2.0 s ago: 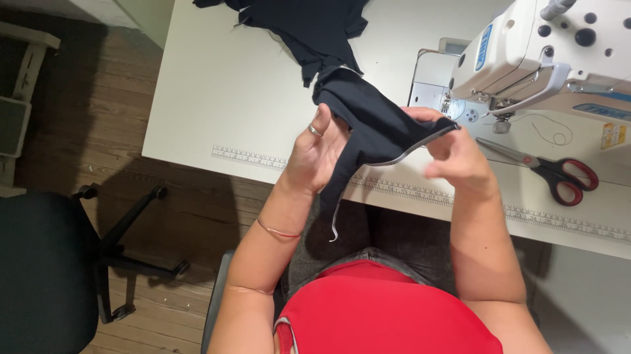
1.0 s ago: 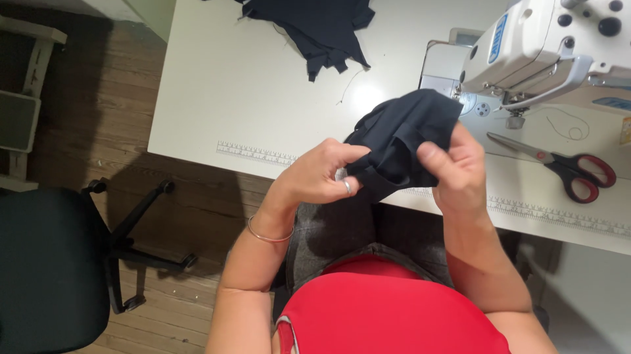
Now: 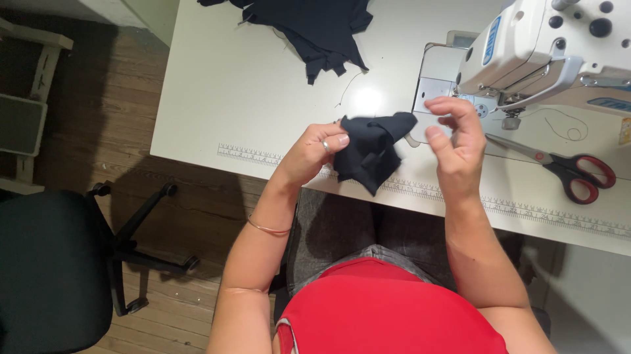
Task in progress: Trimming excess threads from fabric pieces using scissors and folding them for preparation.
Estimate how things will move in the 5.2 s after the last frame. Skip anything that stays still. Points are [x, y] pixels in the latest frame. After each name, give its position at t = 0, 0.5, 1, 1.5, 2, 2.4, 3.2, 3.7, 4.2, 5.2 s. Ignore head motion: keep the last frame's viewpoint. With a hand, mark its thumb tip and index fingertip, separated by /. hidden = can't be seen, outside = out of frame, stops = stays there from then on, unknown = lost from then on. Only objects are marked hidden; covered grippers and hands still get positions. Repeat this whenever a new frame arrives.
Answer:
black fabric piece with grey seam: [369, 149] [366, 148] [391, 147] [399, 152] [406, 169] [403, 176] [404, 183] [405, 184] [405, 183] [399, 164]
red and black scissors: [554, 162] [554, 162] [555, 168] [529, 223] [490, 200] [475, 194] [465, 193] [449, 188] [451, 189] [565, 169]
left hand: [341, 138]/[352, 138] [351, 140]/[359, 130] [381, 148]/[396, 139] [379, 150]/[401, 144] [363, 135]/[422, 158] [348, 130]/[357, 161] [339, 125]/[361, 163] [339, 126]/[414, 171] [340, 124]/[417, 169] [390, 182]/[376, 164]
right hand: [429, 122]/[433, 108] [432, 132]/[442, 121] [574, 204]/[575, 182] [553, 260]/[527, 217] [515, 231]/[489, 197] [503, 224]/[476, 191] [492, 223]/[466, 191] [480, 216]/[452, 183] [479, 216]/[451, 184] [473, 187]/[498, 148]

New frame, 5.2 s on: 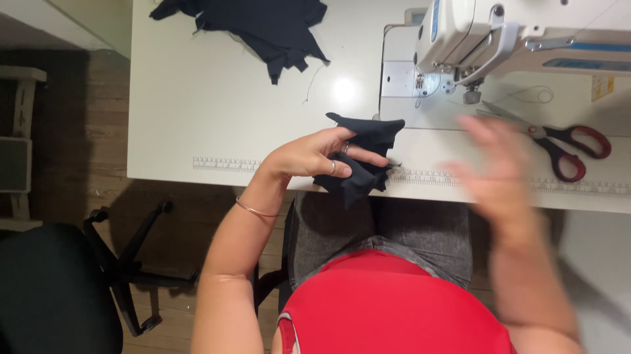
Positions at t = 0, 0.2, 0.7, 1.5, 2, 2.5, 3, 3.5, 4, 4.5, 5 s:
black fabric piece with grey seam: [363, 152] [341, 151] [283, 109] [296, 110] [307, 107] [312, 124] [330, 131] [336, 126] [325, 123] [319, 129] [320, 128]
left hand: [355, 173]/[341, 156] [311, 175]/[336, 127] [209, 145]/[231, 127] [304, 145]/[297, 144] [237, 68]/[235, 80] [268, 155]/[277, 150] [320, 131]/[330, 129] [307, 140]/[315, 133] [317, 149]/[317, 133] [213, 203]/[197, 192] [296, 147]/[290, 148]
right hand: [446, 164]/[463, 121] [365, 95]/[349, 87] [358, 59]/[352, 29] [343, 92]/[347, 87] [345, 15]/outside [359, 165]/[349, 157] [363, 184]/[364, 158] [373, 135]/[373, 146] [341, 128]/[330, 145] [335, 145]/[328, 146] [334, 147]/[328, 146]

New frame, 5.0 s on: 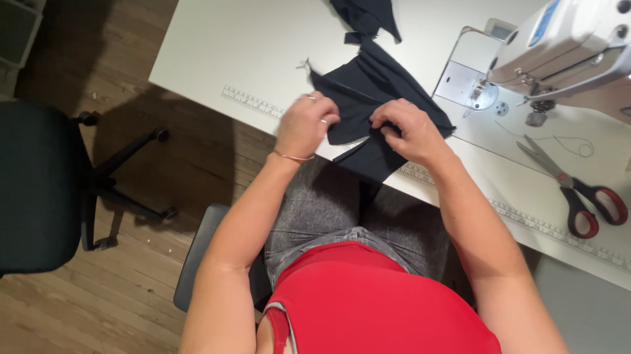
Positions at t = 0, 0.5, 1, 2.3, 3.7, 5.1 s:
black fabric piece with grey seam: [373, 106] [369, 108] [371, 104] [373, 103] [374, 105] [365, 130]
left hand: [340, 116]/[333, 116] [343, 169]/[338, 153] [339, 152]/[335, 150] [341, 148]/[334, 148] [343, 140]/[336, 144] [332, 126]/[322, 123]
right hand: [379, 130]/[375, 127] [370, 139]/[373, 132] [364, 140]/[369, 135] [346, 137]/[352, 137] [367, 135]/[372, 128] [373, 144]/[356, 162]

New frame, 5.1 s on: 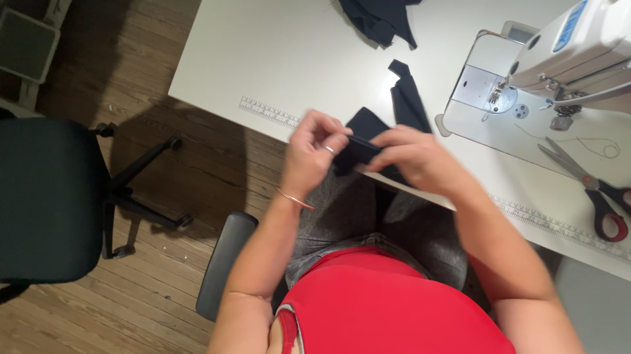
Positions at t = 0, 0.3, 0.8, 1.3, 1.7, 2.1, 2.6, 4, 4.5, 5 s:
black fabric piece with grey seam: [380, 138] [359, 126] [412, 153] [411, 145] [413, 144] [413, 143] [427, 116] [428, 112] [428, 114] [426, 109]
red and black scissors: [594, 187] [594, 187] [594, 187] [594, 187] [594, 187] [594, 187] [594, 187] [594, 187] [594, 187] [607, 175]
left hand: [346, 135]/[336, 132] [405, 64]/[437, 50] [467, 127]/[481, 116] [460, 120]/[461, 108] [466, 110]/[490, 101] [465, 106]/[483, 86] [463, 120]/[486, 102] [456, 106]/[496, 98] [457, 107]/[496, 101] [456, 134]/[481, 125]
right hand: [388, 151]/[371, 170] [396, 129]/[392, 124] [499, 127]/[510, 103] [482, 119]/[492, 119] [475, 119]/[477, 127] [532, 133]/[546, 118] [460, 137]/[478, 119] outside outside [519, 100]/[539, 87]

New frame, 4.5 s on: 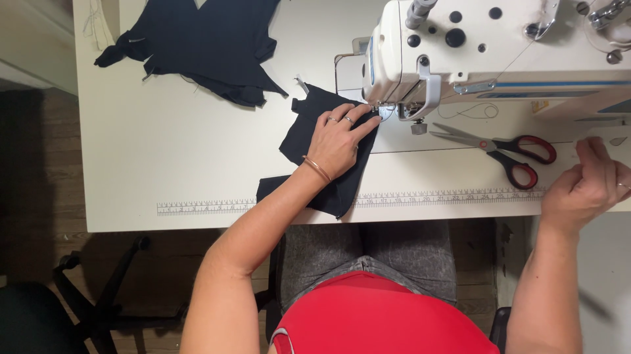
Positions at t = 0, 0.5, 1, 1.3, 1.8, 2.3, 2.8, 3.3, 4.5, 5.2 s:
black fabric piece with grey seam: [327, 152] [323, 150] [325, 151] [327, 147] [326, 139] [327, 131] [326, 121] [327, 113] [312, 109] [312, 138]
red and black scissors: [495, 147] [498, 144] [495, 152] [495, 152] [495, 152] [495, 152] [495, 152] [495, 152] [433, 191] [409, 170]
left hand: [350, 136]/[377, 119] [359, 160]/[375, 145] [358, 178]/[362, 167] [363, 173]/[367, 160] [366, 164]/[368, 149] [368, 154]/[365, 131] [366, 140]/[367, 119] [368, 130]/[367, 107] [338, 106]/[337, 62] [329, 128]/[317, 100]
right hand: [588, 174]/[577, 144] [393, 115]/[407, 92] [387, 164]/[368, 155] [386, 157]/[370, 151] [388, 144]/[373, 141] [394, 140]/[372, 134] [390, 128]/[370, 124] [392, 130]/[374, 123] [441, 225]/[436, 190] [425, 197]/[427, 171]

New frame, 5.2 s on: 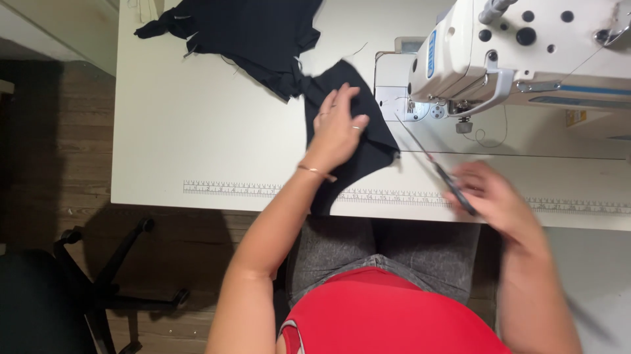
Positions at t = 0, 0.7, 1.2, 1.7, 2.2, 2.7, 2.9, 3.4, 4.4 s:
black fabric piece with grey seam: [347, 128] [344, 147] [370, 160] [366, 155] [344, 151] [341, 141] [340, 139] [345, 142] [394, 183]
red and black scissors: [439, 169] [522, 146] stops
left hand: [366, 119]/[356, 90] [329, 176]/[324, 165] [353, 228]/[362, 227] [348, 199]/[352, 198] [335, 98]/[350, 99] [285, 127]/[275, 114] [293, 125]/[288, 122] [293, 118]/[287, 114] [358, 176]/[358, 168]
right hand: [454, 197]/[458, 171] [381, 180]/[366, 171] [468, 167]/[442, 154] [426, 171]/[424, 176] [414, 170]/[421, 161] [382, 151]/[359, 159] [341, 145]/[340, 125] [345, 155]/[352, 132] [421, 173]/[431, 181]

